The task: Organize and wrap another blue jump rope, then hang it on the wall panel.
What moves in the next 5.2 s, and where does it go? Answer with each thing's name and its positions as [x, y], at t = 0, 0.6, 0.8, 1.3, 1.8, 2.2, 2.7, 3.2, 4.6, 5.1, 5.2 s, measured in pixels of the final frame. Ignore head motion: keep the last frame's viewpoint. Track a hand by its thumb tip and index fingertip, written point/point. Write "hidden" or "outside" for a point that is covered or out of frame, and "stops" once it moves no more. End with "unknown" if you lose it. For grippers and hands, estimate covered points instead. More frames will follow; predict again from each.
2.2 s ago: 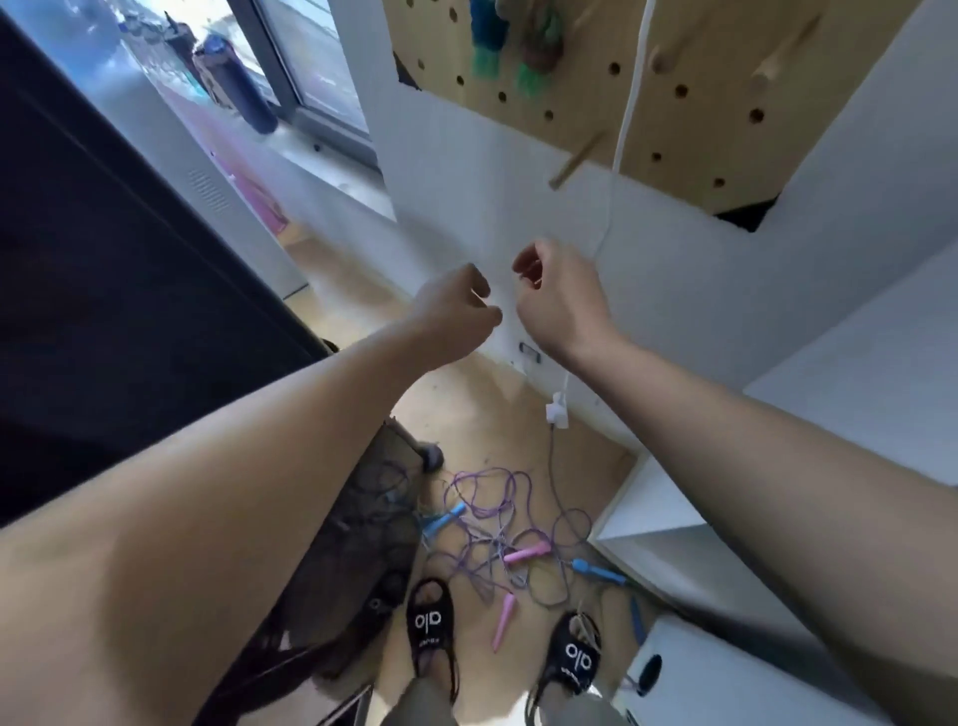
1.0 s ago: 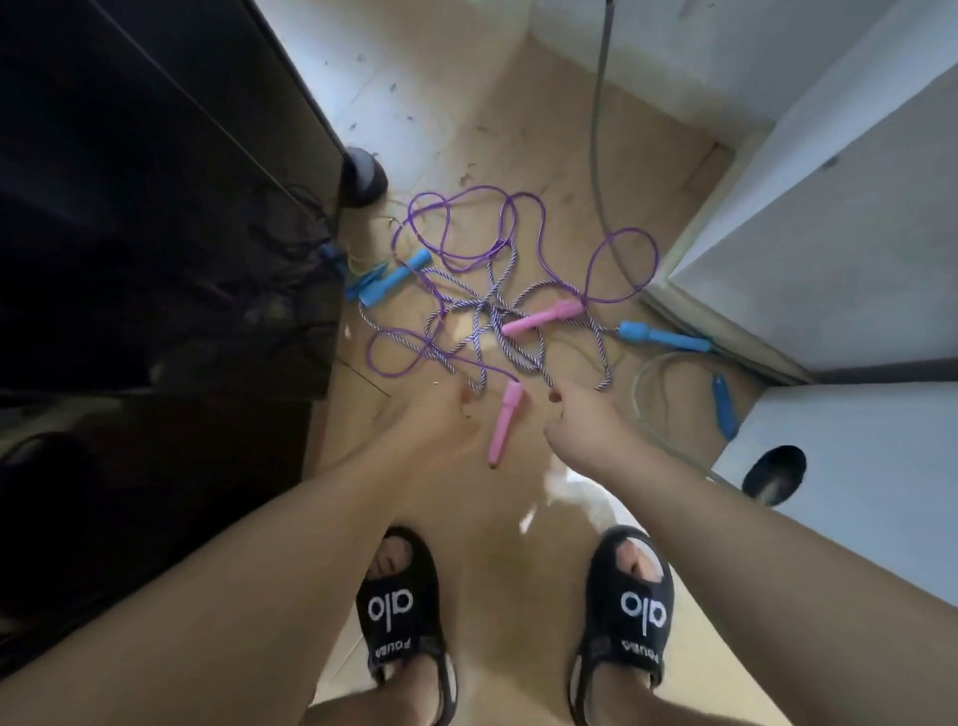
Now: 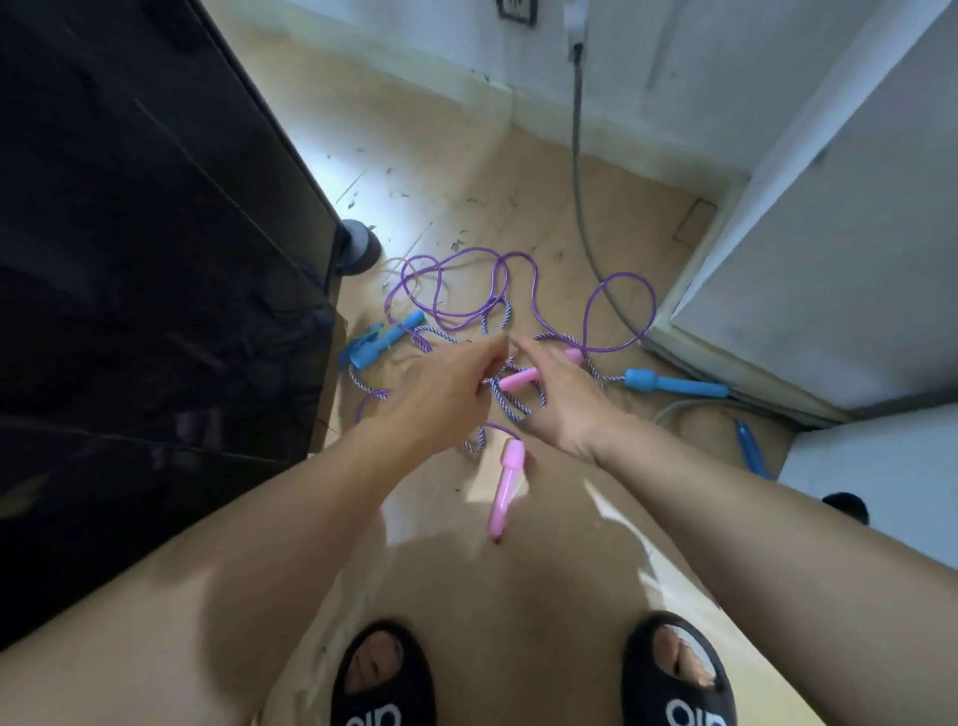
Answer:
blue-handled jump rope with yellow-orange cord: [506, 367] [668, 411] [623, 550] [559, 503] [500, 505] [441, 513] [421, 519] [367, 424] [422, 509] [393, 407] [404, 446]
left hand: [468, 387]/[485, 372] [672, 362]/[548, 475] unknown
right hand: [530, 421]/[505, 344] [486, 476]/[475, 472] [468, 560]/[458, 541] [607, 466]/[663, 522] [545, 494]/[555, 523] [513, 529]/[537, 556] [479, 532]/[440, 539] [465, 448]/[538, 497] [406, 412]/[477, 491] [456, 356]/[537, 464] [406, 371]/[484, 509]

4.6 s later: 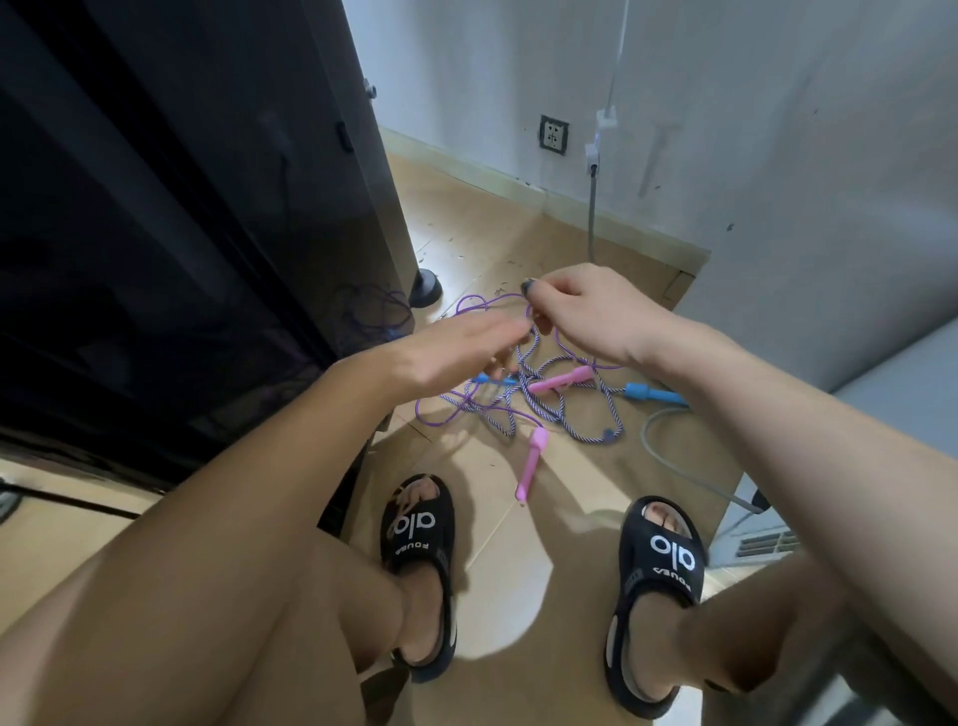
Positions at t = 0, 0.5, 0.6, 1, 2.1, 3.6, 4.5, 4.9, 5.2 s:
blue-handled jump rope with yellow-orange cord: [524, 332] [511, 294] [518, 306] [526, 299] [538, 327] [544, 322] [578, 346] [565, 360] [560, 335]
left hand: [528, 324]/[519, 360] [435, 303]/[433, 323] [459, 325]/[462, 318] [499, 303]/[477, 328] [527, 301]/[521, 329] [442, 324]/[437, 353] [493, 310]/[489, 329] [530, 276]/[506, 284] [589, 393]/[564, 350]
right hand: [527, 278]/[548, 326] [551, 253]/[575, 312] [536, 252]/[556, 315] [543, 263]/[560, 321] [529, 290]/[546, 323] [568, 324]/[600, 341] [554, 317]/[562, 338] [566, 271]/[561, 275] [589, 287]/[598, 270]

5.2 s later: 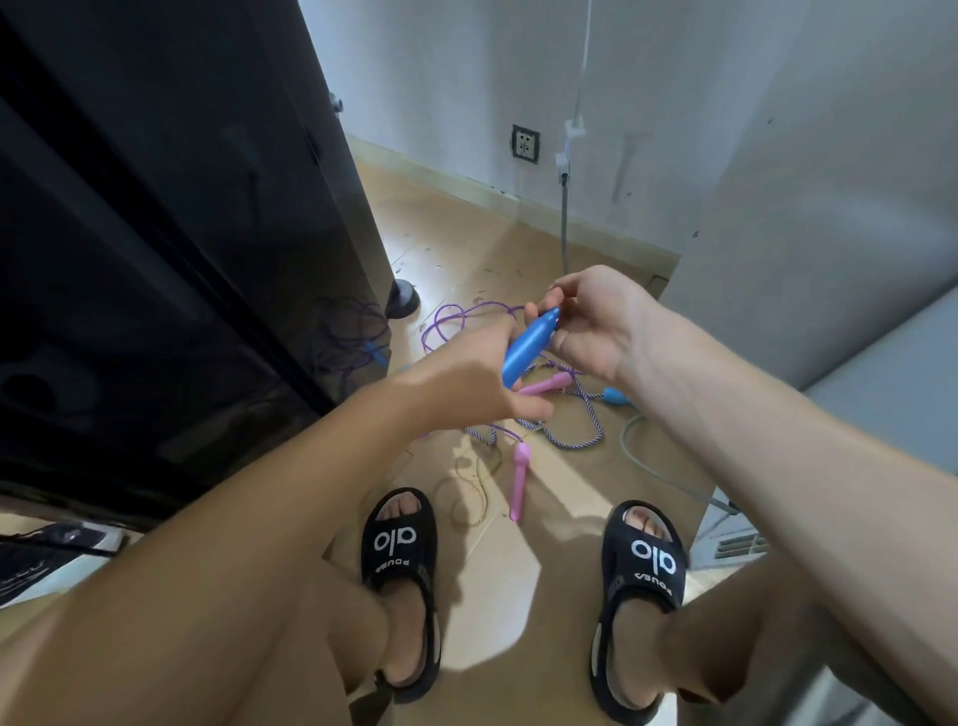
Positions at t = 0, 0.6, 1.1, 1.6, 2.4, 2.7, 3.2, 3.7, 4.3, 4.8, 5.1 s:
blue-handled jump rope with yellow-orange cord: [527, 349] [499, 357] [509, 323] [489, 317] [477, 343] [487, 374] [543, 383] [516, 316] [476, 293] [466, 345] [498, 364]
left hand: [557, 406]/[531, 363] [520, 394]/[484, 385] [503, 328]/[493, 312] [496, 326]/[467, 345] [477, 365]/[443, 358] [513, 389]/[464, 365] [567, 385]/[506, 399] [541, 303]/[510, 321] [495, 272]/[456, 308] [472, 334]/[440, 335] [505, 364]/[478, 342]
right hand: [555, 299]/[562, 283] [495, 299]/[511, 344] [519, 277]/[547, 314] [518, 271]/[539, 316] [498, 367]/[517, 380] [507, 375]/[527, 389] [483, 318]/[511, 341] [519, 343]/[514, 348] [496, 331]/[489, 384] [498, 310]/[535, 347] [477, 300]/[525, 332]

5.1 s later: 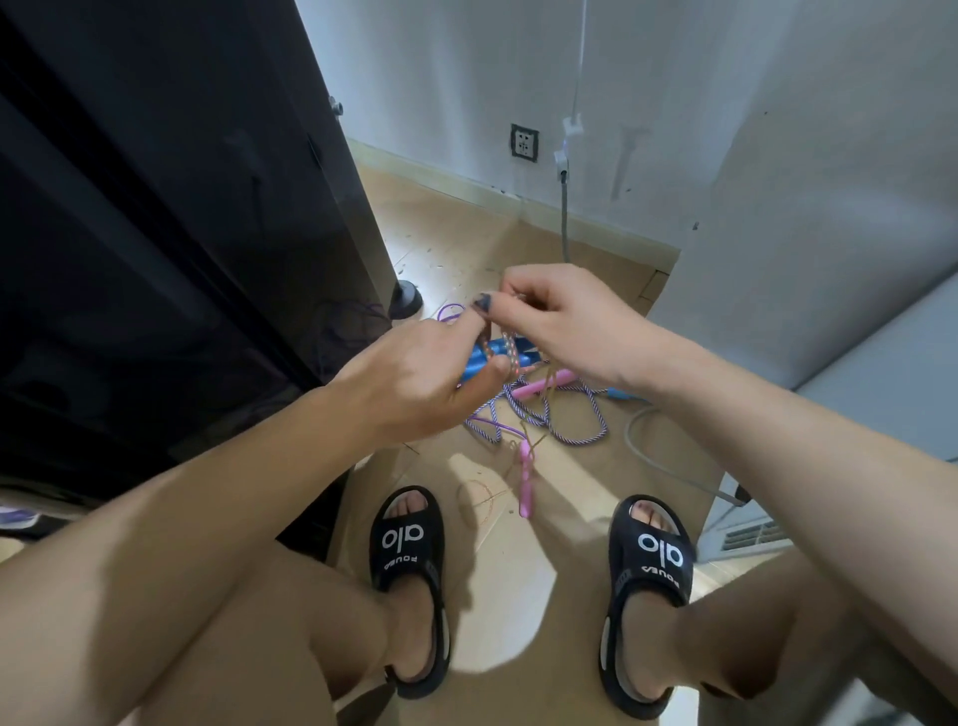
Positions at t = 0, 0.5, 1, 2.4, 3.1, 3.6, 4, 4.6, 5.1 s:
blue-handled jump rope with yellow-orange cord: [500, 358] [531, 362] [529, 372] [500, 364] [500, 396] [525, 369] [459, 323] [531, 395] [438, 313]
left hand: [507, 357]/[480, 337] [545, 363]/[509, 347] [525, 390]/[508, 341] [489, 363]/[480, 328] [473, 385]/[461, 376] [510, 376]/[503, 378] [441, 339]/[424, 339] [505, 383]/[491, 383] [439, 360]/[426, 363]
right hand: [478, 294]/[526, 325] [472, 253]/[522, 310] [524, 377]/[527, 372] [490, 283]/[524, 327] [478, 306]/[524, 334] [497, 346]/[535, 369] [482, 364]/[531, 406] [478, 316]/[549, 326] [483, 346]/[521, 394]

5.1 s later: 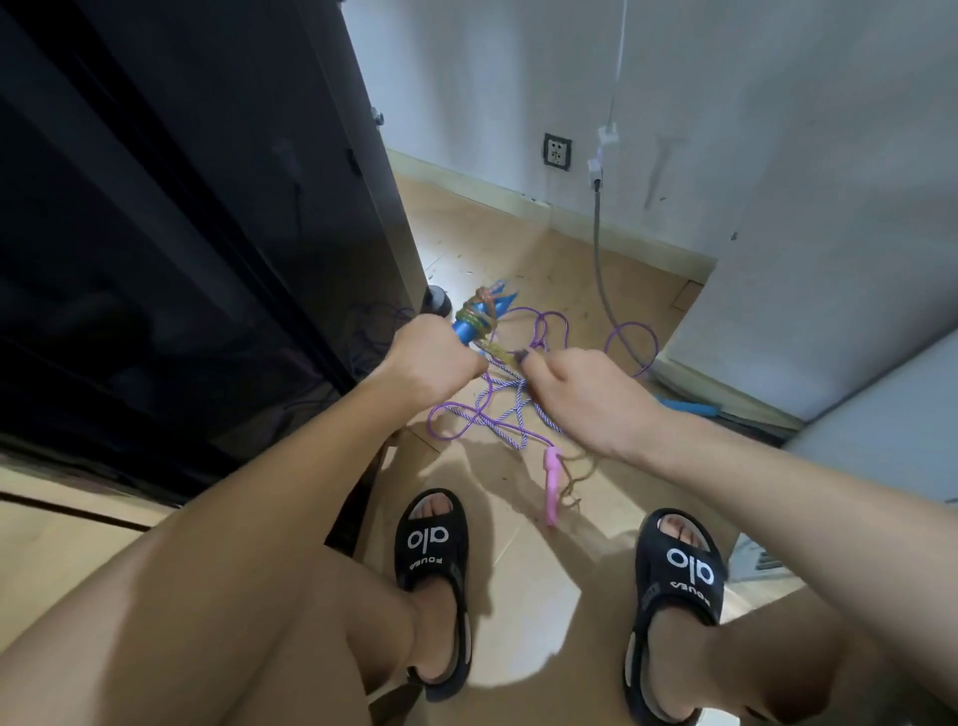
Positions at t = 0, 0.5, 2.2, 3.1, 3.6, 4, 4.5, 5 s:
blue-handled jump rope with yellow-orange cord: [476, 317] [560, 411] [561, 394] [602, 487] [544, 357] [474, 327] [547, 421] [459, 297]
left hand: [475, 363]/[462, 366] [525, 418]/[517, 427] [541, 412]/[534, 404] [599, 527]/[575, 516] [548, 426]/[517, 425] [475, 392]/[461, 377] [507, 429]/[496, 428] [477, 369]/[451, 350]
right hand: [520, 351]/[557, 399] [506, 324]/[575, 343] [480, 288]/[561, 319] [471, 330]/[552, 331] [562, 398]/[569, 391] [524, 333]/[585, 364] [502, 301]/[573, 323] [541, 308]/[598, 343]

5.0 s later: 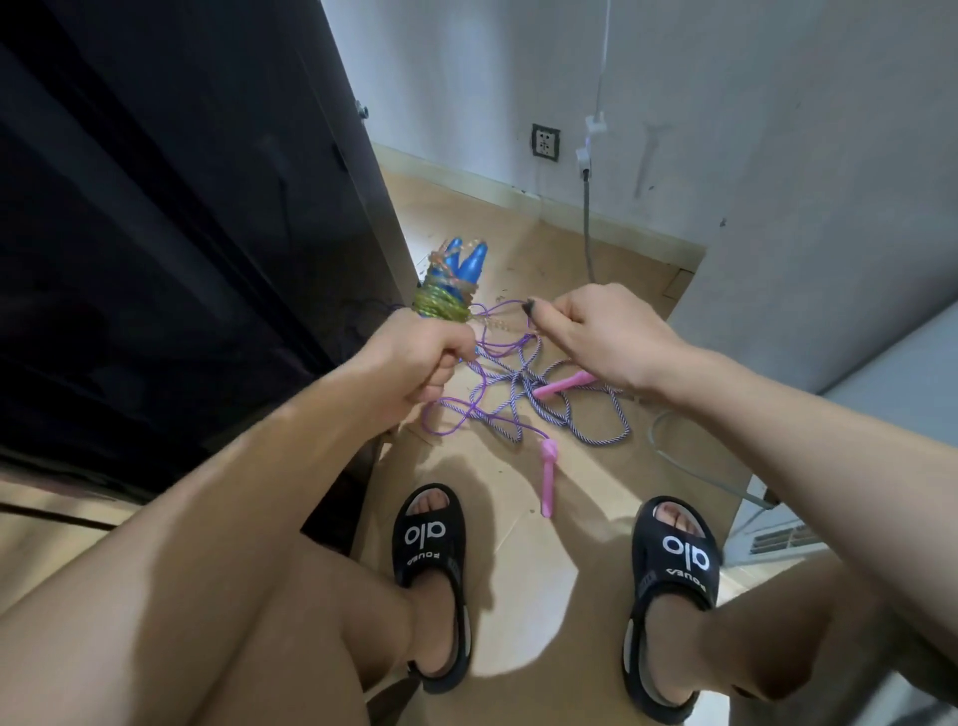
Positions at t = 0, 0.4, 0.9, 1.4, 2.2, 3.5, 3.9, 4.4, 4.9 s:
blue-handled jump rope with yellow-orange cord: [446, 290] [483, 355] [528, 382] [459, 308] [504, 378] [525, 376] [518, 373] [520, 359] [501, 347]
left hand: [467, 362]/[439, 344] [478, 408]/[465, 391] [510, 438]/[492, 417] [468, 377]/[442, 352] [547, 398]/[492, 403] [532, 343]/[530, 361] [514, 332]/[516, 353] [514, 316]/[549, 318] [492, 305]/[510, 314]
right hand: [529, 299]/[586, 333] [483, 308]/[554, 334] [513, 312]/[580, 337] [496, 336]/[558, 356] [481, 328]/[529, 358] [517, 348]/[537, 365] [513, 339]/[545, 350] [527, 301]/[566, 324] [537, 312]/[544, 318]

